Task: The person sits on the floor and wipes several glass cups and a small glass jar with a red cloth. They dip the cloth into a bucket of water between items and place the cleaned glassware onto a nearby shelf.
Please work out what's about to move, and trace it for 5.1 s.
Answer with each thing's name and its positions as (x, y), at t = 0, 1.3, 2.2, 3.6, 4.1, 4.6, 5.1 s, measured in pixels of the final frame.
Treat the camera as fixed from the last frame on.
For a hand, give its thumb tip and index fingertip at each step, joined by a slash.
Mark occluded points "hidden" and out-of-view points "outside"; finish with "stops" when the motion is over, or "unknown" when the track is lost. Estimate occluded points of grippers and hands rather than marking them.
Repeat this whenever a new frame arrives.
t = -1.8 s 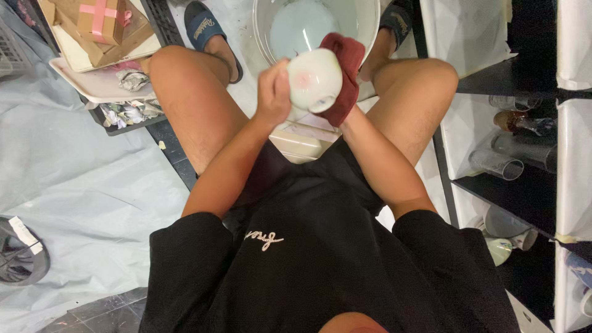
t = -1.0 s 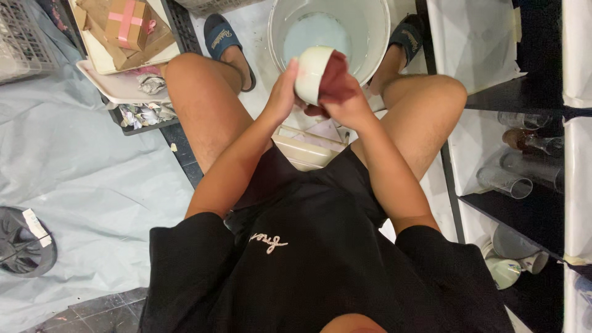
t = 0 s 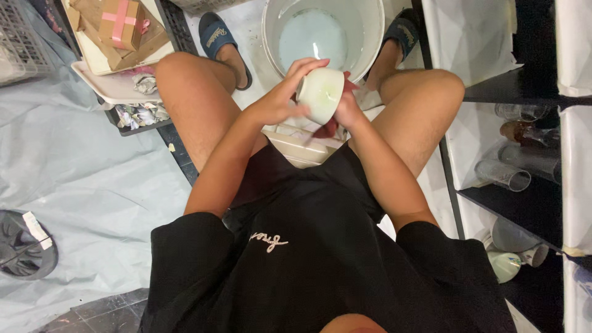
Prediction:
red cloth: (339, 104) (390, 49) (297, 86) (416, 94) (415, 98) (400, 104) (381, 207)
pale green ceramic cup: (321, 94) (279, 45) hidden hidden hidden hidden hidden
left hand: (310, 113)/(324, 64) (245, 52)/(274, 40) (317, 77)/(322, 67) unknown
right hand: (321, 94)/(312, 91) (388, 66)/(374, 40) (299, 104)/(321, 49) (456, 114)/(451, 87) (452, 119)/(442, 92) (440, 140)/(430, 107) (423, 225)/(406, 195)

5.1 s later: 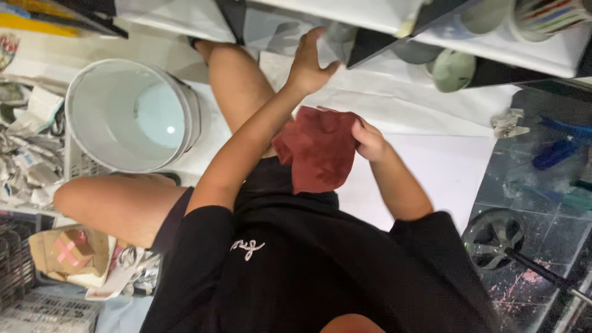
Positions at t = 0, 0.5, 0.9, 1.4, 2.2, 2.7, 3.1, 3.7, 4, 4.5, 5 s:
red cloth: (317, 148) (327, 150) (327, 142) (316, 124) (196, 76) (188, 63) (131, 104) (192, 96) (205, 112) (176, 103) (195, 111)
clear drinking glass: hidden hidden (334, 48) (201, 67) (161, 95) (149, 96) (147, 99) (145, 105) (163, 121) (153, 116) (156, 117)
left hand: (338, 64)/(325, 31) (332, 62)/(321, 44) (339, 64)/(331, 37) (222, 89)/(197, 52) (148, 99)/(182, 88) (142, 107)/(149, 82) (153, 103)/(152, 85) (138, 117)/(127, 91) (165, 124)/(157, 105) (155, 103)/(162, 107) (165, 109)/(160, 109)
right hand: (359, 124)/(330, 117) (364, 135)/(340, 128) (369, 122)/(340, 115) (351, 93)/(316, 98) (195, 38)/(179, 69) (195, 39)/(175, 55) (151, 111)/(135, 82) (214, 111)/(189, 92) (219, 125)/(197, 116) (189, 115)/(167, 89) (192, 124)/(170, 103)

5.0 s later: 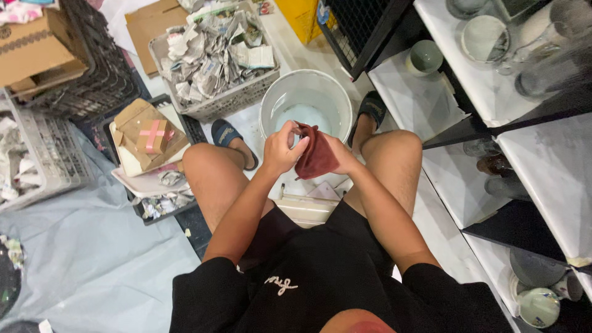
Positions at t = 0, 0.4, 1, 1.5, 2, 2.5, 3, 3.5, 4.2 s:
red cloth: (315, 154) (316, 165) (314, 148) (314, 149) (316, 158) (314, 153) (313, 138) (331, 122) (312, 145)
clear drinking glass: (299, 139) (307, 161) (297, 131) (296, 132) (297, 151) (301, 147) (293, 144) (258, 115) (285, 138)
left hand: (308, 140)/(299, 132) (295, 146)/(303, 137) (302, 128)/(295, 129) (304, 132)/(292, 127) (291, 148)/(292, 135) (271, 138)/(283, 126) (292, 134)/(285, 114) (265, 113)/(258, 95) (292, 147)/(283, 120)
right hand: (306, 160)/(303, 133) (330, 168)/(300, 143) (294, 156)/(298, 129) (299, 149)/(303, 128) (290, 167)/(288, 149) (322, 125)/(303, 129) (311, 146)/(300, 133) (331, 119)/(333, 109) (308, 152)/(305, 134)

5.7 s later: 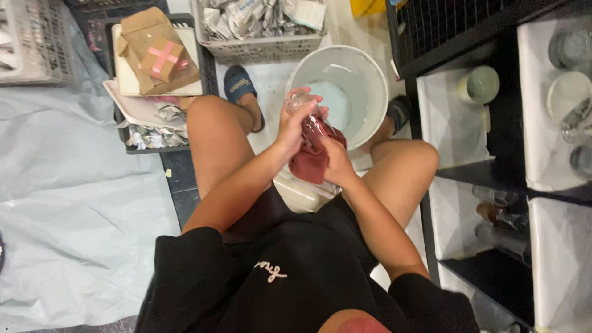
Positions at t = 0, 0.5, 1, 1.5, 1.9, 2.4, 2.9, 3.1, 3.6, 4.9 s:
red cloth: (314, 155) (324, 152) (321, 142) (327, 151) (317, 145) (316, 142) (339, 133) (334, 133) (349, 137) (399, 176)
clear drinking glass: (308, 118) (308, 120) (311, 114) (311, 117) (301, 109) (296, 109) (296, 101) (328, 127) (330, 139) hidden
left hand: (310, 104)/(306, 89) (315, 108)/(313, 87) (319, 100)/(321, 97) (316, 111)/(317, 92) (305, 103)/(303, 87) (292, 94)/(292, 80) (270, 82)/(295, 77) (321, 107)/(334, 101) (326, 128)/(326, 128) (428, 134)/(434, 124)
right hand: (303, 161)/(306, 137) (315, 149)/(308, 132) (317, 148)/(314, 132) (332, 138)/(316, 125) (314, 135)/(307, 116) (321, 132)/(320, 118) (340, 127)/(343, 113) (329, 140)/(338, 120) (343, 142)/(350, 133) (427, 187)/(418, 158)

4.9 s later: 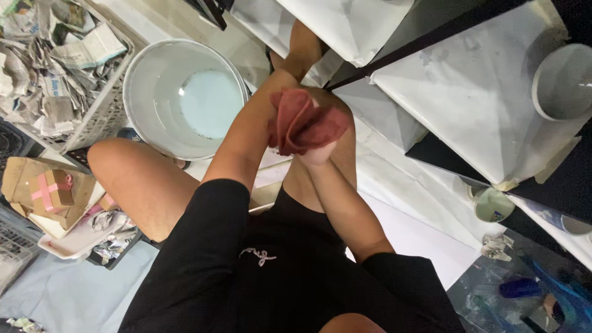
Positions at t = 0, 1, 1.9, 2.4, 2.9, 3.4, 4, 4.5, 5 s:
red cloth: (305, 122) (362, 170) (365, 185) (380, 195) (336, 161) (244, 72) (201, 125) (223, 122) (218, 139)
tall ribbed glass: hidden hidden hidden (375, 168) (213, 119) (195, 132) (199, 175) (199, 152) (180, 158)
left hand: (332, 34)/(327, 20) (347, 115)/(351, 107) (388, 101)/(399, 94) (329, 168)/(336, 166) (180, 99)/(190, 105) (172, 113)/(185, 116) (190, 126)/(201, 137) (186, 143)/(186, 134) (154, 155)/(164, 134)
right hand: (338, 107)/(308, 89) (396, 159)/(369, 153) (405, 185)/(374, 166) (428, 193)/(385, 171) (373, 141)/(328, 134) (271, 53)/(233, 48) (220, 159)/(207, 133) (234, 147)/(220, 123) (240, 177)/(220, 155)

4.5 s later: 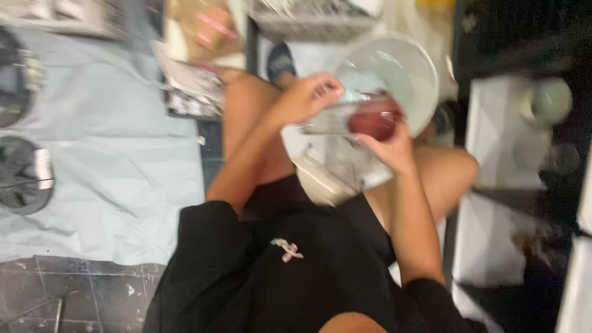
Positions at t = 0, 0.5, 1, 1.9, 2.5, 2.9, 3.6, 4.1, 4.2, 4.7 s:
red cloth: (374, 117) (348, 118) (351, 126) (342, 134) (379, 137) (376, 120) (374, 85) (399, 110) (393, 110) (338, 125)
tall ribbed glass: (344, 117) (322, 98) (329, 95) (336, 104) (315, 98) (343, 115) (373, 96) (389, 96) (383, 95) (325, 95)
left hand: (337, 97)/(340, 88) (293, 66)/(316, 63) (300, 63)/(323, 65) (324, 85)/(346, 78) (278, 56)/(302, 56) (341, 89)/(353, 92) (391, 108)/(385, 85) (403, 116)/(396, 82) (395, 112)/(389, 80) (324, 98)/(338, 82)
right hand: (357, 140)/(369, 114) (324, 156)/(332, 127) (354, 140)/(343, 114) (353, 131)/(340, 109) (405, 122)/(387, 105) (354, 138)/(362, 117) (360, 129)/(378, 113) (363, 119)/(393, 85) (355, 119)/(386, 81) (329, 138)/(333, 93)

